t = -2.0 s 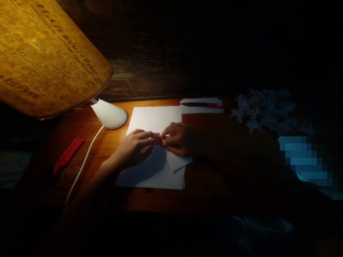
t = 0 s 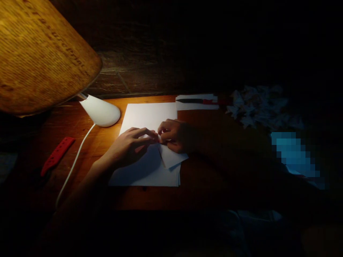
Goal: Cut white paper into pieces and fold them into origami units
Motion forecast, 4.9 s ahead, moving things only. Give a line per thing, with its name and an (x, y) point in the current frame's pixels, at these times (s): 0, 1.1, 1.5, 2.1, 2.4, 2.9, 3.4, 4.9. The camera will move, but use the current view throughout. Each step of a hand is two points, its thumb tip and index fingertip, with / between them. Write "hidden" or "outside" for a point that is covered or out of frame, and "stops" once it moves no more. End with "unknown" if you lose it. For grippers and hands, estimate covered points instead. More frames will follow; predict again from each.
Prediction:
left hand: (147, 144)/(160, 143) (156, 141)/(157, 142) (158, 141)/(157, 142) (158, 142)/(159, 142) (158, 142)/(158, 142) (158, 142)/(158, 142) (158, 142)/(159, 143) (156, 144)/(162, 140)
right hand: (166, 142)/(164, 145) (161, 144)/(162, 145) (161, 138)/(161, 140) (168, 135)/(159, 138) (166, 136)/(164, 140) (168, 136)/(163, 139) (169, 138)/(162, 139) (171, 138)/(168, 138)

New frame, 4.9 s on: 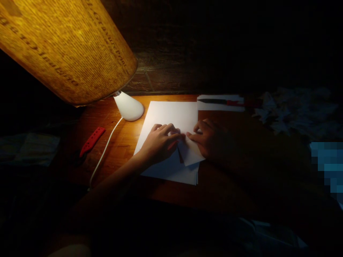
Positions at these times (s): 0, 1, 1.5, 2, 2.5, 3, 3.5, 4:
right hand: (192, 137)/(187, 137) (191, 146)/(185, 140) (189, 147)/(184, 143) (189, 145)/(185, 141) (189, 145)/(185, 142) (191, 146)/(185, 141) (190, 144)/(186, 143) (189, 144)/(186, 144)

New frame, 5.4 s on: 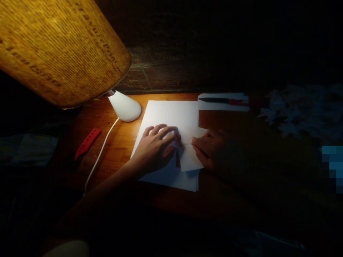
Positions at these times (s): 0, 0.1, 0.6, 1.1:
left hand: (173, 147)/(179, 138) (173, 147)/(179, 138) (172, 146)/(179, 136) (181, 144)/(176, 122)
right hand: (195, 146)/(195, 147) (196, 146)/(196, 148) (189, 147)/(192, 141) (191, 137)/(191, 140)

